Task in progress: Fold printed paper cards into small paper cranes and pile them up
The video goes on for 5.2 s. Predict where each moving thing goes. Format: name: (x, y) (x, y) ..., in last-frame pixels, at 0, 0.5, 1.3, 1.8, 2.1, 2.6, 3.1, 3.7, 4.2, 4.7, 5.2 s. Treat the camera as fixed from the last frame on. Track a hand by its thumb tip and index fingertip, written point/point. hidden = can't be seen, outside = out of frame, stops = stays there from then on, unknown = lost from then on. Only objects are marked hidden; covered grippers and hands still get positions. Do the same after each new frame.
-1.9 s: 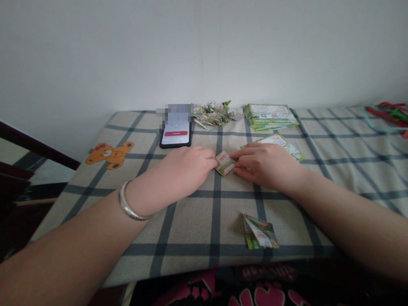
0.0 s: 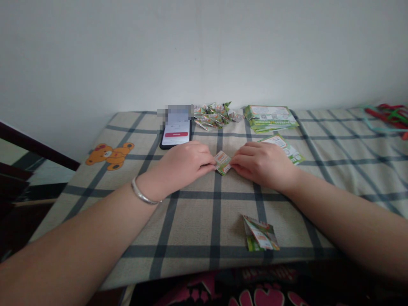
left hand: (215, 168)/(213, 167) (216, 166)/(209, 166) (211, 163)/(207, 166) (209, 163)/(207, 167) (210, 167)/(208, 173) (214, 165)/(208, 173) (215, 163)/(206, 172) (215, 163)/(206, 172) (215, 163)/(219, 156) (218, 160)/(221, 156) (219, 161)/(221, 156)
right hand: (234, 165)/(236, 166) (230, 170)/(229, 169) (237, 163)/(240, 165) (238, 161)/(240, 165) (239, 166)/(240, 168) (230, 164)/(238, 168) (227, 161)/(238, 166) (230, 164)/(232, 166) (230, 163)/(227, 163) stops

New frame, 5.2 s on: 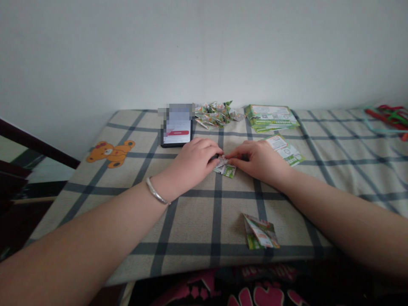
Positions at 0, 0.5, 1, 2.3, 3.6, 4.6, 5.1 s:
left hand: (220, 159)/(223, 155) (220, 160)/(223, 158) (211, 167)/(212, 170) (216, 170)/(221, 169) (211, 169)/(222, 170) (214, 165)/(218, 165) (215, 167)/(223, 154)
right hand: (232, 161)/(227, 160) (230, 164)/(223, 166) (232, 163)/(223, 166) (234, 164)/(226, 166) (238, 162)/(243, 167) (243, 161)/(240, 162) (238, 163)/(235, 159)

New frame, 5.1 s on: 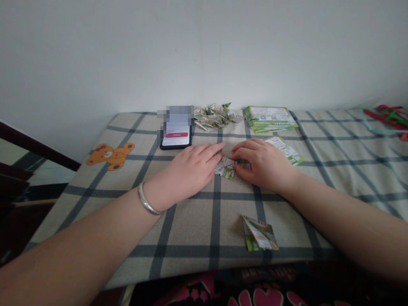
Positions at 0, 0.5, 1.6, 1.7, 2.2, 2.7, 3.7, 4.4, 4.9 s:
left hand: (214, 169)/(222, 156) (219, 172)/(220, 156) (219, 159)/(217, 160) (219, 161)/(218, 162) (215, 166)/(216, 169) (216, 167)/(216, 169) (218, 174)/(219, 164) (217, 171)/(214, 167) (214, 166)/(212, 167)
right hand: (236, 165)/(233, 161) (233, 165)/(231, 166) (235, 164)/(233, 165) (234, 166)/(232, 166) (234, 169)/(228, 166) (238, 167)/(229, 167) (233, 176)/(230, 170) (238, 172)/(231, 167) (238, 169)/(234, 169)

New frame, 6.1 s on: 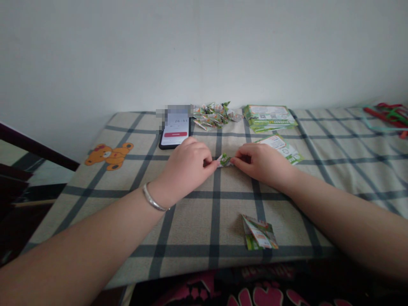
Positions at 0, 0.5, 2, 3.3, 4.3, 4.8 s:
left hand: (219, 162)/(208, 168) (218, 162)/(208, 167) (214, 162)/(215, 163) (213, 172)/(220, 168) (208, 169)/(216, 170) unknown
right hand: (233, 160)/(243, 166) (231, 161)/(241, 165) (232, 163)/(227, 163) (233, 168)/(232, 170) (239, 167)/(235, 169) (240, 167)/(237, 170)

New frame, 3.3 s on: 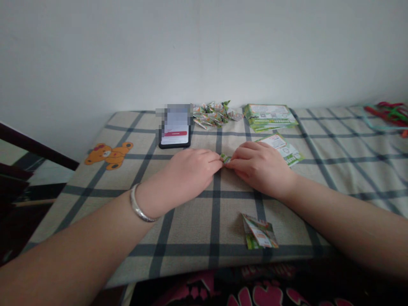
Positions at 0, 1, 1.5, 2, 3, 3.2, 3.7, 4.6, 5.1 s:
right hand: (233, 167)/(232, 169) (239, 166)/(235, 169) (241, 167)/(237, 169) (241, 164)/(240, 168) (238, 163)/(239, 165) (233, 165)/(236, 168) (231, 164)/(235, 167) (235, 164)/(230, 164) (232, 163)/(230, 164)

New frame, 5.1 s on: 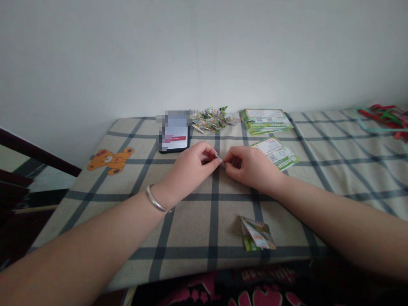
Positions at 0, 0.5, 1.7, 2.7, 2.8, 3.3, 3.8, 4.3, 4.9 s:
right hand: (228, 166)/(227, 167) (229, 168)/(227, 169) (227, 166)/(226, 168) (224, 165)/(224, 168) (224, 165)/(225, 168) (224, 164)/(224, 166) (225, 165)/(228, 166) (224, 165)/(226, 166) (227, 163)/(222, 158)

